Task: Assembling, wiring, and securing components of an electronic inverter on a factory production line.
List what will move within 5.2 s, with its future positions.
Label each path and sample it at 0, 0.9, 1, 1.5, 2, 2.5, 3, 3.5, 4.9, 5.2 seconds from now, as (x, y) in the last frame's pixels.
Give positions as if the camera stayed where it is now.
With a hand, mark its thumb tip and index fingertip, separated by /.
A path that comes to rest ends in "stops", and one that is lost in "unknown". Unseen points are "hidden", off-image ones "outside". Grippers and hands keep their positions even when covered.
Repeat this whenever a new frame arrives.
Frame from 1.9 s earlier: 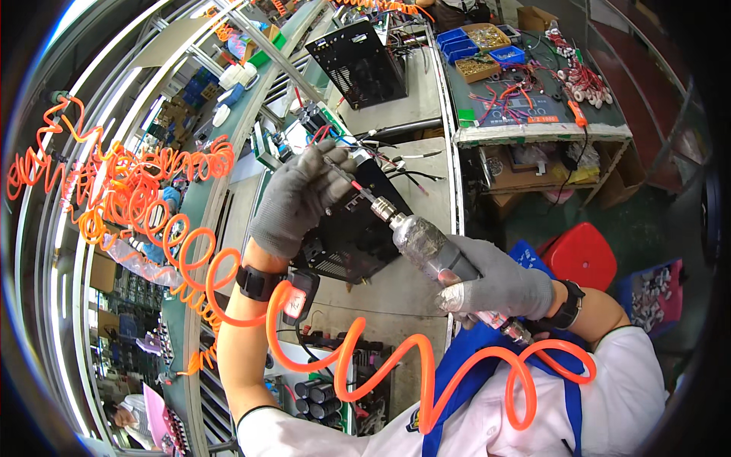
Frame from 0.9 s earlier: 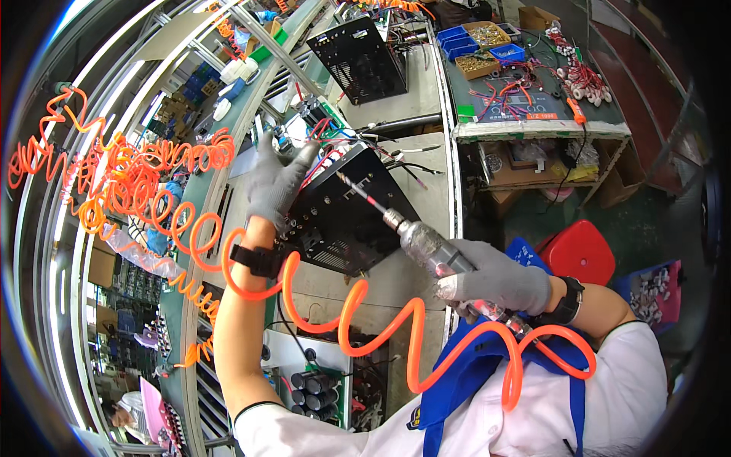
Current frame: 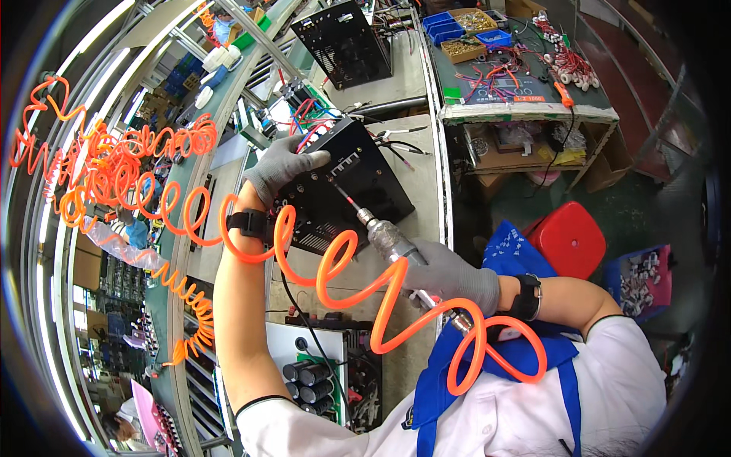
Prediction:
silver pneumatic screwdriver: (397, 249) (375, 255) (373, 254) (375, 255) (406, 239) (403, 229) (407, 230) (411, 223) (536, 101) (512, 66)
open inverter chassis with circuit boards: (329, 174) (336, 165) (337, 165) (339, 166) (347, 160) (349, 157) (356, 153) (361, 151) (321, 93) (308, 98)
left hand: (328, 157)/(324, 146) (328, 156)/(321, 162) (328, 158)/(321, 163) (331, 160)/(323, 166) (326, 119)/(333, 144) (334, 126)/(343, 138) (335, 123)/(342, 138) (335, 116)/(339, 134) (328, 149)/(308, 164) (355, 139)/(309, 160)
right hand: (388, 280)/(389, 267) (359, 283)/(369, 283) (357, 285)/(368, 282) (361, 280)/(370, 282) (395, 276)/(399, 259) (390, 264)/(394, 259) (404, 255)/(399, 258) (407, 246)/(401, 250) (535, 82)/(537, 86) (462, 49)/(462, 47)

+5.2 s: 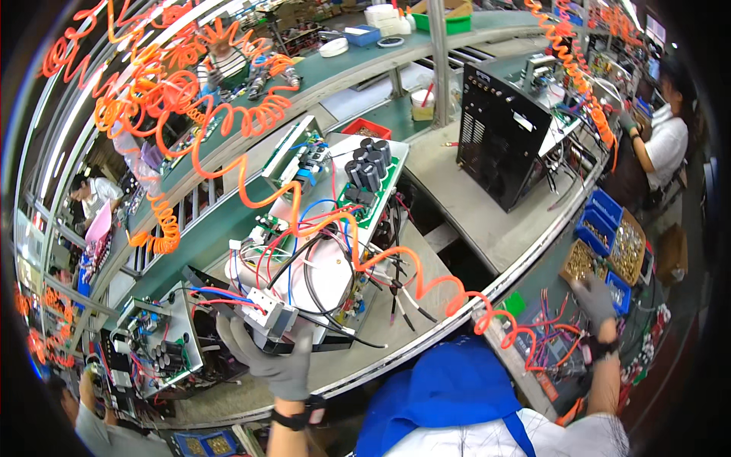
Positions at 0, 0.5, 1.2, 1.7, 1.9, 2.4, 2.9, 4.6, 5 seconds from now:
open inverter chassis with circuit boards: (314, 238) (336, 229) (306, 255) (303, 244) (301, 235) (296, 234) (299, 235) (289, 252) (289, 252)
red plastic stool: hidden hidden hidden (459, 437) (451, 443) (440, 441) hidden hidden hidden
left hand: (296, 328)/(235, 313) (310, 326)/(261, 312) (234, 314)/(224, 312) (229, 311)/(218, 305) (217, 314)/(218, 315) (217, 318)/(217, 315) (221, 306)/(217, 301) (352, 351)/(322, 326) (399, 333)/(388, 311)
right hand: (574, 288)/(580, 281) (390, 141)/(397, 141) (427, 197)/(431, 192) (467, 420)/(477, 423) (470, 449)/(473, 452) (443, 425)/(439, 431) (427, 337)/(430, 336) (401, 239)/(406, 234) (397, 287)/(402, 277)

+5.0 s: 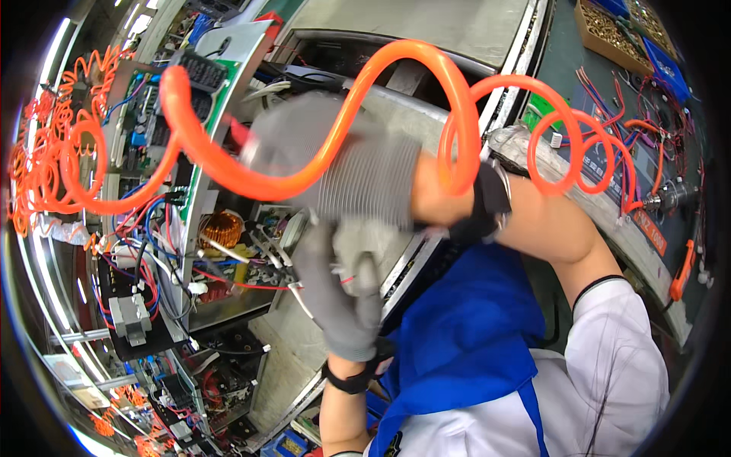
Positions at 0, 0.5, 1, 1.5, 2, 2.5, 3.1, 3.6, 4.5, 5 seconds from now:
left hand: (359, 260)/(324, 230) (296, 330)/(329, 310) (264, 257)/(251, 246) (240, 282)/(247, 267) (247, 295)/(256, 284) (257, 282)/(280, 249) (248, 282)/(258, 272) (228, 255)/(235, 269) (283, 255)/(287, 247) (255, 251)/(262, 257)
right hand: (262, 189)/(280, 164) (259, 304)/(277, 290) (309, 359)/(321, 337) (174, 281)/(195, 265) (72, 246)/(83, 247) (265, 241)/(284, 234) (236, 249)/(255, 249) (233, 227)/(258, 212) (251, 214)/(271, 210) (258, 221)/(280, 213)

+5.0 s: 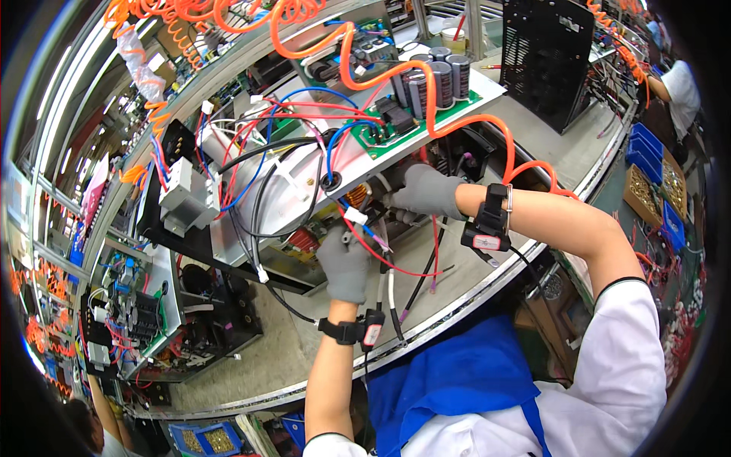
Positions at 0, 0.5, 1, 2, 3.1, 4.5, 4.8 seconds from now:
twisted red and black wire: hidden hidden hidden hidden hidden (428, 216) (373, 198)
left hand: (352, 228)/(351, 238) (352, 240)/(352, 230) (345, 220)/(351, 238) (324, 222)/(324, 219) (337, 289)/(331, 279) (351, 301)/(364, 269) (327, 306)/(352, 281)
right hand: (384, 204)/(401, 210) (369, 196)/(389, 208) (373, 201)/(383, 208) (442, 253)/(431, 253) unknown

